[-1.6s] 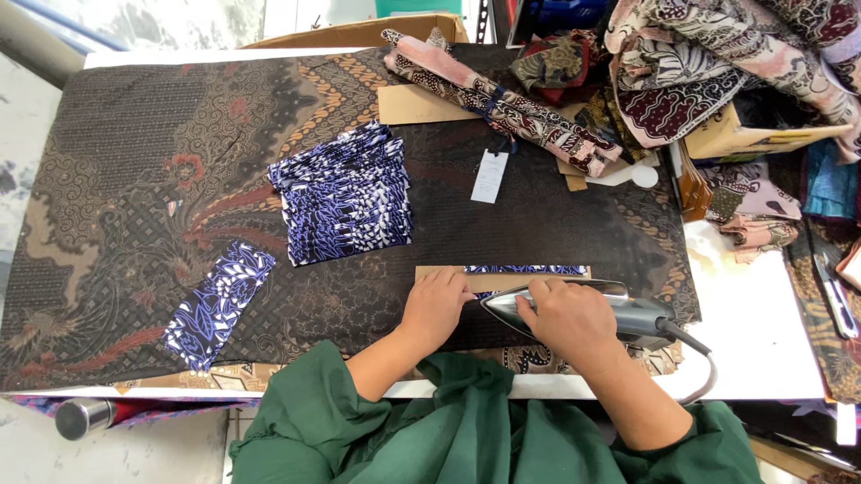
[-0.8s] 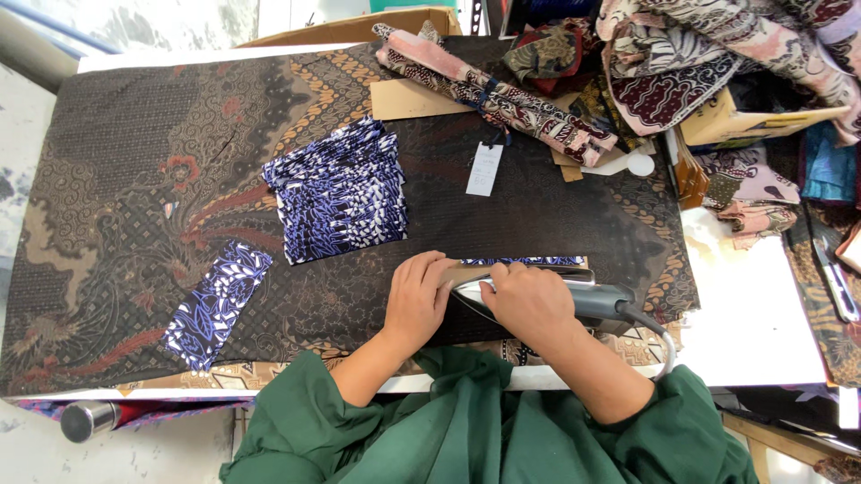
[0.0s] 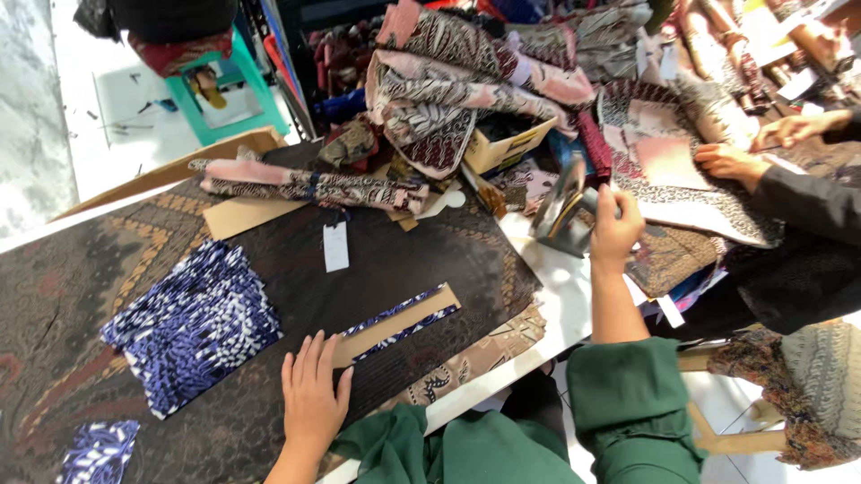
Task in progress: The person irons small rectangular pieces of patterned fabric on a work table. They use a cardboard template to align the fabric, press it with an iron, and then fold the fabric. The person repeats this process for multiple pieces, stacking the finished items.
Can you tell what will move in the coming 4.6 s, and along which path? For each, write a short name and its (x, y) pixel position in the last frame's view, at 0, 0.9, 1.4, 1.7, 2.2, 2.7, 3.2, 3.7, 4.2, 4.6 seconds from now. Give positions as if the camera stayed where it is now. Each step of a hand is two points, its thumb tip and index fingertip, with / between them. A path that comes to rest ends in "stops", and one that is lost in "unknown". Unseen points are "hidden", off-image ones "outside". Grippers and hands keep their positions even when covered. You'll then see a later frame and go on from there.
long tapered cardboard template: (387, 331) (385, 329) (169, 458) outside (12, 469) stops
left hand: (348, 370)/(332, 337) (327, 355)/(331, 336) outside outside (410, 398)/(389, 343) (381, 360)/(379, 345) (376, 320)/(373, 314) (381, 360)/(384, 336) (365, 369)/(371, 348) (381, 375)/(379, 354)
right hand: (604, 192)/(600, 205) (438, 287)/(428, 283) (436, 303)/(427, 288) (444, 322)/(437, 308) (437, 332)/(427, 294) (446, 306)/(446, 299) (437, 294)/(436, 290) (454, 317)/(442, 317) stops

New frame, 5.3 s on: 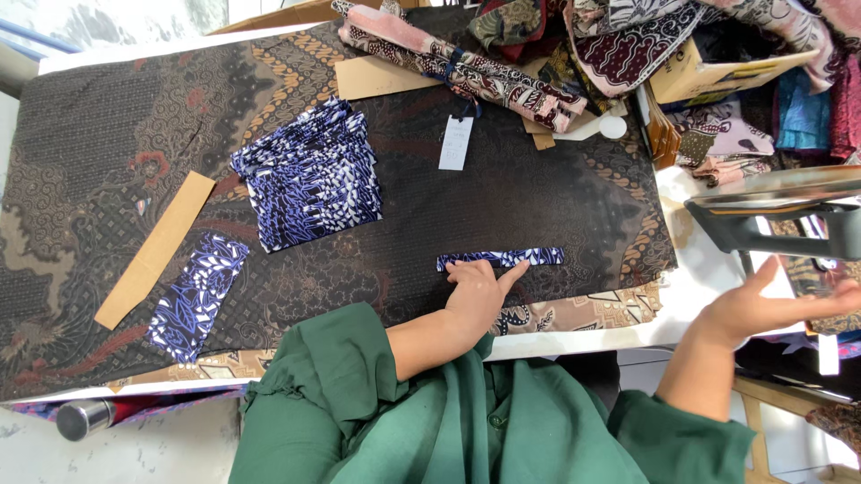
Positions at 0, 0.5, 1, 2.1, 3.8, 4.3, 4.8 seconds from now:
grey and silver clothes iron: (780, 218) (646, 268) (579, 249) (477, 241) (674, 250) stops
blue and white patterned fabric piece: (500, 258) (501, 261) (485, 260) hidden (317, 247) hidden hidden
blue and white patterned fabric piece: (198, 296) (198, 296) (198, 296) (198, 296) (198, 296) (200, 288) (299, 265)
left hand: (485, 287)/(524, 260) (488, 287)/(526, 259) (445, 295)/(452, 265) (398, 268)/(398, 238) (288, 256)/(270, 255) (176, 293)/(157, 297) (279, 302)/(281, 284)
right hand: (758, 263)/(843, 291) (600, 263)/(643, 257) (529, 266)/(562, 253) (440, 269)/(461, 251) unknown

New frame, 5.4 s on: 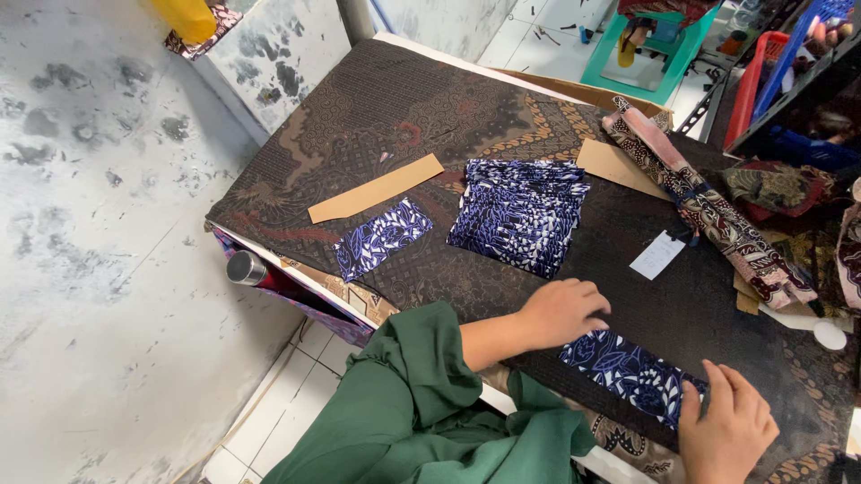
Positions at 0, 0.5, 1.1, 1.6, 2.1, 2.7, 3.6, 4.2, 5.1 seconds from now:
long tapered cardboard template: (377, 190) (377, 190) (377, 190) (377, 190) (377, 190) (374, 195) (632, 376) (623, 366) (632, 365)
left hand: (600, 326)/(600, 310) (368, 212)/(360, 216) (156, 214)/(138, 214) (536, 349)/(553, 328) (606, 404)/(628, 360) (349, 204)/(338, 192) (603, 340)/(615, 326) (574, 403)/(599, 372) (581, 353)/(599, 335)
right hand: (682, 383)/(701, 368) (629, 403)/(655, 374) (627, 402)/(654, 376) (638, 413)/(680, 388) (660, 409)/(708, 382) (719, 432)/(772, 433) (641, 425)/(680, 396) (701, 423)/(735, 414) (709, 422)/(724, 402)

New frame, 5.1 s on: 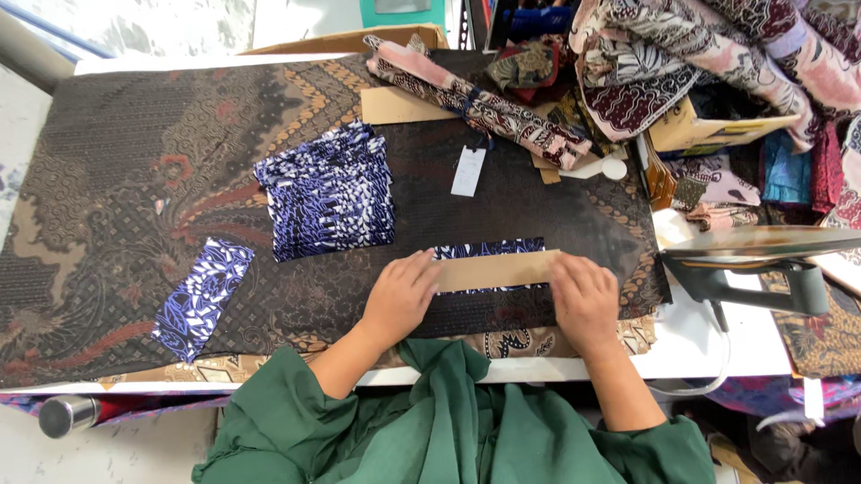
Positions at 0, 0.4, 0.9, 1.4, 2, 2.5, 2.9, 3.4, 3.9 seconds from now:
grey and silver clothes iron: (751, 268) (751, 268) (751, 268) (751, 268) (751, 268) (751, 268) (751, 268) (751, 268) (722, 236)
left hand: (435, 293)/(439, 268) (431, 290)/(432, 270) (483, 251)/(482, 241) (481, 278)/(483, 256) (479, 290)/(483, 258) (457, 286)/(457, 254) (460, 287)/(470, 246) (478, 283)/(499, 247) (474, 287)/(502, 247)
right hand: (549, 283)/(549, 263) (525, 292)/(529, 263) (522, 291)/(528, 263) (519, 278)/(523, 250) (531, 281)/(529, 250) (533, 279)/(529, 252) (536, 279)/(532, 250) (553, 276)/(567, 248) (733, 248)/(759, 244)

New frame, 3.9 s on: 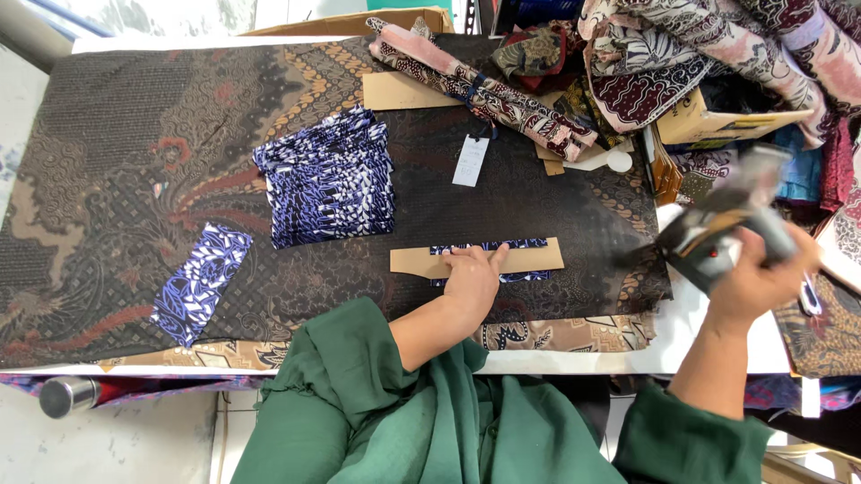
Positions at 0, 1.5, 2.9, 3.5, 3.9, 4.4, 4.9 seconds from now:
grey and silver clothes iron: (727, 226) (499, 234) (529, 231) (522, 236) (646, 259) (623, 282) (580, 280)
long tapered cardboard template: (476, 259) (435, 260) (481, 270) (481, 270) (490, 261) (487, 252) (484, 254)
blue and white patterned fabric piece: (490, 261) (465, 273) (495, 275) (492, 272) (505, 256) (506, 254) (529, 257)
left hand: (476, 281)/(503, 241) (429, 282)/(423, 257) (515, 330)/(527, 295) (516, 322)/(525, 286) (519, 308)/(529, 278) (499, 283)/(499, 265) (480, 276)/(473, 270)
right hand: (740, 239)/(766, 235) (448, 244)/(463, 227) (543, 273)/(546, 273) (471, 238)/(494, 220) (595, 234)/(626, 237) (569, 265)/(594, 266) (536, 271)/(555, 260)

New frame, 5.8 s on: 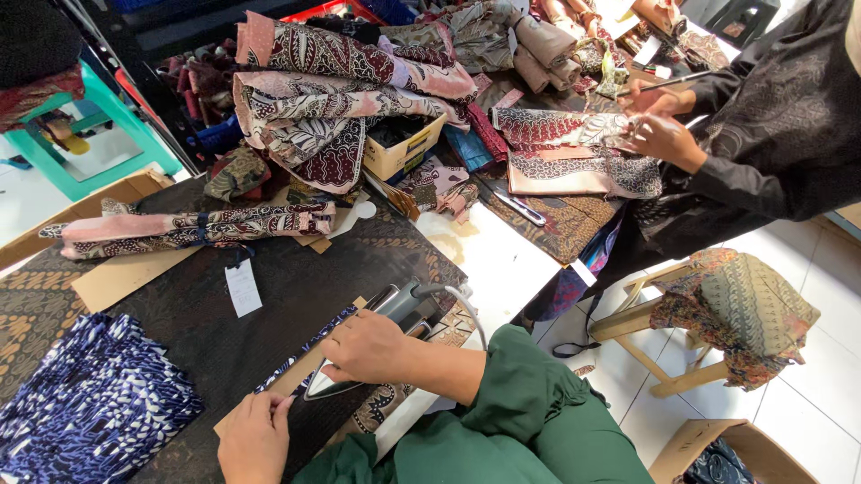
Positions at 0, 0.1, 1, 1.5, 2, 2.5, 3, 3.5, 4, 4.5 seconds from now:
grey and silver clothes iron: (374, 339) (371, 341) (364, 344) (338, 360) (374, 342) (493, 212) (492, 222) stops
long tapered cardboard template: (296, 372) (295, 374) (295, 369) (280, 383) (289, 375) (302, 367) (320, 378) (314, 390) outside (248, 280)
blue and white patterned fabric piece: (307, 352) (307, 352) (307, 352) (307, 352) (307, 352) (307, 352) (307, 352) (323, 374) stops
left hand: (288, 398)/(277, 407) (289, 399)/(277, 407) (286, 406)/(275, 409) (267, 414)/(257, 401) (292, 440)/(276, 415) (281, 419)/(240, 386) (290, 417)/(276, 382) (239, 436)/(236, 417) outside (201, 333)/(194, 324)
right hand: (329, 373)/(340, 351) (329, 373)/(340, 351) (323, 382)/(326, 357) (287, 407)/(302, 382) (324, 368)/(337, 347) (516, 182)/(516, 191) (432, 279)/(436, 263) (387, 317)/(385, 317) (391, 317)/(383, 305) (401, 351)/(390, 346)

